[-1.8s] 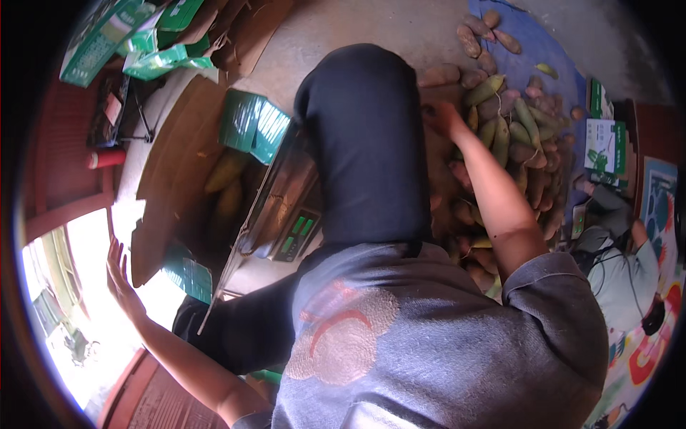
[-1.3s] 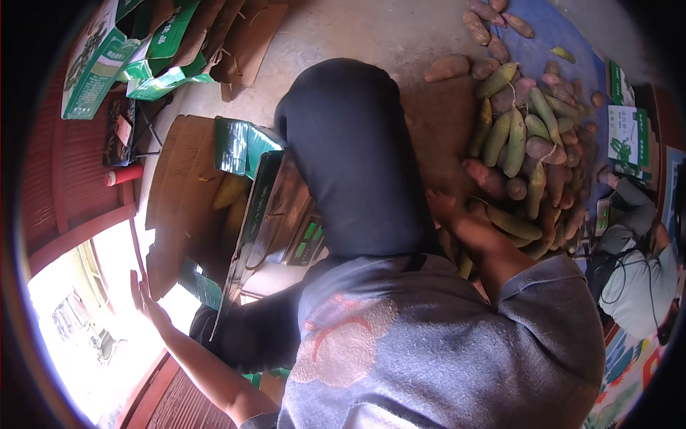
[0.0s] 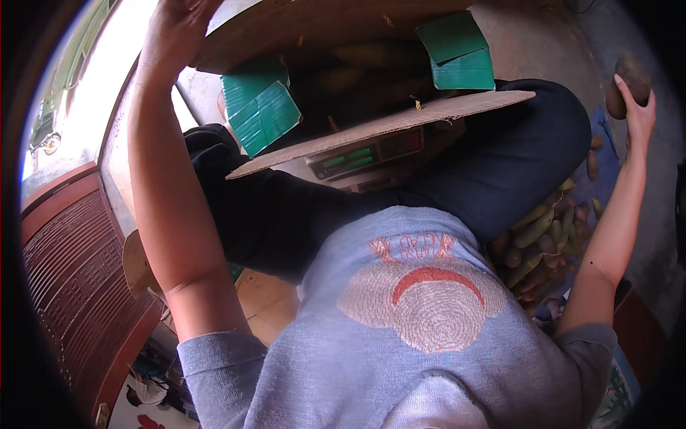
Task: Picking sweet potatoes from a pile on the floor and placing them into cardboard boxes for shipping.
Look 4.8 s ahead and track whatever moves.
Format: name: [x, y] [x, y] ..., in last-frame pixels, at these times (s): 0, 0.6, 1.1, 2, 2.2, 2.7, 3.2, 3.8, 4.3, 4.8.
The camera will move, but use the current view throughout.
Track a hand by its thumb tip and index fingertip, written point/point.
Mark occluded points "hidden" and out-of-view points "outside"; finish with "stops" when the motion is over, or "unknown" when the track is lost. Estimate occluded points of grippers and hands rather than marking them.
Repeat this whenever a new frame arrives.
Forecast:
brown sweet potato: [628, 86] [373, 54] [322, 72] [346, 103] stops
green cardboard box with torn flap: [354, 86] [354, 86] [354, 86] [354, 86] [354, 86] [354, 86] [354, 86] [354, 86] [354, 86] [356, 66]
left hand: outside [269, 2]/outside [267, 12]/[259, 7] [126, 334]/[146, 200] outside outside outside outside unknown
right hand: [618, 75]/[638, 77] [408, 62]/[362, 15] [346, 95]/[330, 69] [545, 173]/[546, 166] [510, 188]/[511, 185] [499, 185]/[503, 182] [495, 188]/[495, 186] [483, 183]/[482, 178] [543, 146]/[544, 145] [574, 93]/[573, 65]

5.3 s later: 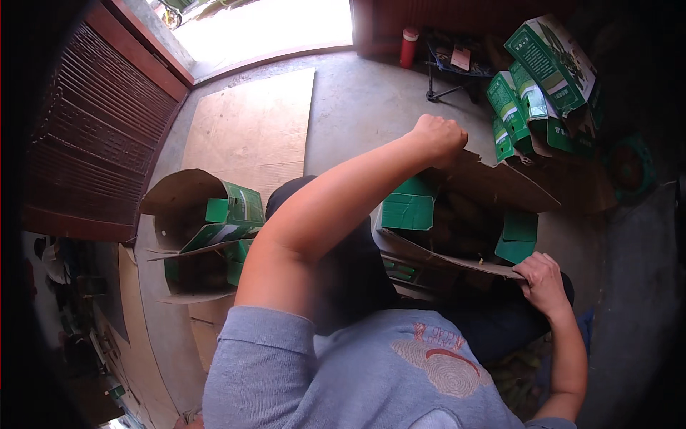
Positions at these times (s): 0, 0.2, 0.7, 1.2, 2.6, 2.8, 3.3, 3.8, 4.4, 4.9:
brown sweet potato: hidden hidden hidden [374, 163] [231, 149] hidden hidden hidden hidden hidden
green cardboard box with torn flap: [466, 220] [463, 221] [458, 201] [388, 134] [239, 133] [213, 159] [232, 152] [269, 152] stops
green and white cardboard box: hidden hidden hidden hidden hidden [560, 292] [560, 292] [545, 309] [540, 309] [539, 309]
left hand: [449, 158]/[450, 150] [452, 159]/[447, 152] [435, 128]/[430, 132] [334, 80]/[324, 72] [197, 97]/[195, 98] [167, 125]/[169, 127] [206, 102]/[206, 97] [366, 90]/[368, 83] [436, 143]/[438, 134] [441, 150]/[444, 140]
right hand: [524, 278]/[520, 272] [525, 275]/[521, 270] [532, 246]/[528, 241] [490, 162]/[482, 158] [249, 155]/[250, 155] [224, 176]/[225, 177] [456, 125]/[450, 112] [559, 348]/[567, 349] [554, 354]/[549, 358] [550, 351]/[550, 352]

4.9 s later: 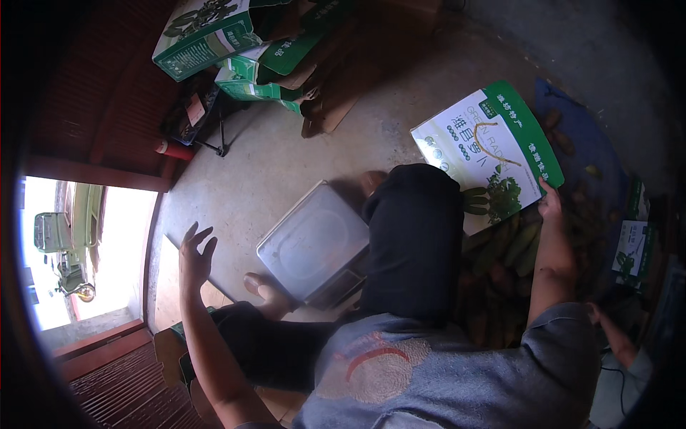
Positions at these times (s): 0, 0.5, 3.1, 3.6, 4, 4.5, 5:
green and white cardboard box: [488, 156] [472, 119] [286, 252] stops
left hand: [213, 240]/[209, 229] [217, 216]/[213, 202] [183, 305]/[179, 289] [189, 310]/[188, 298] [190, 312]/[192, 303] [191, 315]/[189, 303] [188, 312]/[187, 301]
right hand: [540, 177]/[542, 174] [535, 107]/[537, 101] [459, 270]/[465, 256] [460, 270]/[461, 261] [453, 273]/[456, 264] [485, 257]/[494, 248] [516, 230]/[524, 229]

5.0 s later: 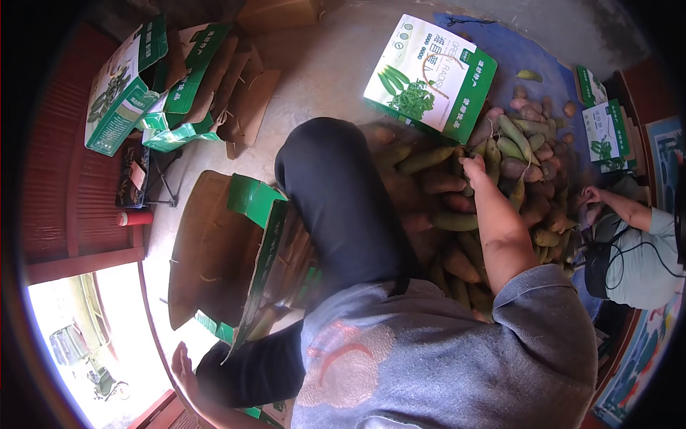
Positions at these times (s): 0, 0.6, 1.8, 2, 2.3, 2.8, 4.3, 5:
green and white cardboard box: [431, 80] [435, 78] [395, 61] [357, 54] [308, 64] [277, 83] [256, 96] [256, 96]
long green radish: hidden hidden hidden hidden hidden hidden [460, 157] [445, 162]
left hand: [182, 350]/[181, 342] [178, 337]/[177, 328] [131, 303]/[129, 293] [136, 305]/[134, 295] [134, 307]/[133, 298] [135, 306]/[134, 297] [151, 330]/[150, 322] [140, 328]/[138, 318]
right hand: [461, 159]/[471, 154] [469, 133]/[473, 135] [409, 20]/[408, 20] [366, 2]/[365, 2] [314, 14]/[315, 13] [243, 67]/[250, 60] [460, 232]/[458, 213] [437, 171]/[444, 164]

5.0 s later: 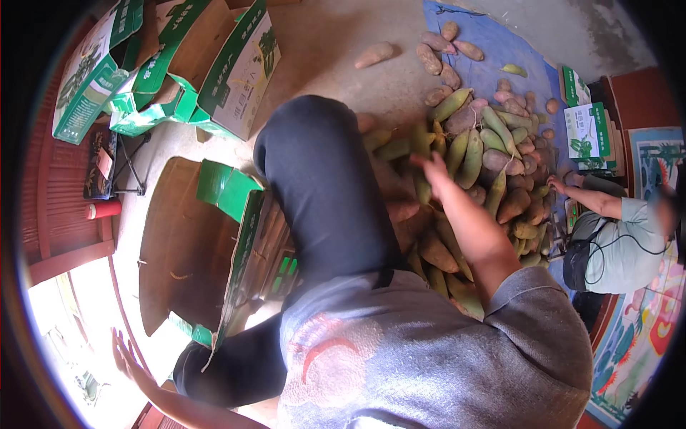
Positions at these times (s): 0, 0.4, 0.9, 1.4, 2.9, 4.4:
long green radish: [421, 147] [406, 106] [211, 101] [231, 273] hidden hidden
left hand: [115, 343]/[112, 330] [109, 323]/[106, 309] [139, 293]/[128, 273] [151, 296]/[149, 288] [107, 318]/[107, 291] [148, 291]/[141, 275]
right hand: [415, 157]/[421, 150] [402, 122]/[414, 109] [190, 137]/[149, 114] [221, 286]/[210, 281] [418, 185]/[414, 170] [173, 272]/[148, 268]

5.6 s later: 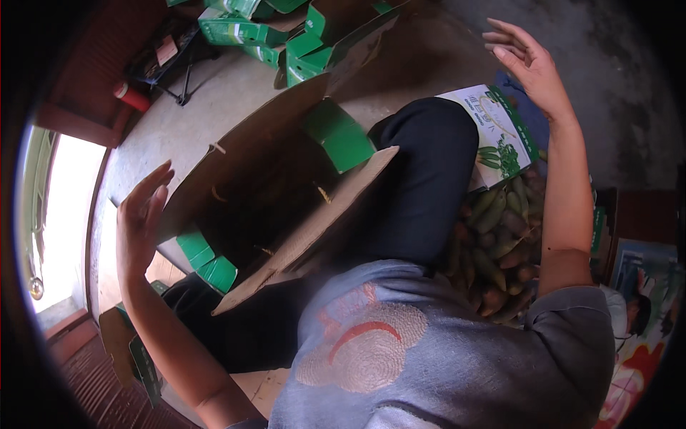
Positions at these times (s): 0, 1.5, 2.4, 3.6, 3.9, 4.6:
green and white cardboard box: [495, 134] [487, 135] [494, 129] outside outside outside
left hand: [165, 187]/[169, 164] [118, 228]/[116, 218] [105, 195]/[107, 183] [121, 175]/[126, 162] [120, 174]/[124, 162] [128, 166]/[132, 151]
right hand: [497, 54]/[490, 27] [507, 179]/[490, 178] [507, 176]/[492, 173] unknown

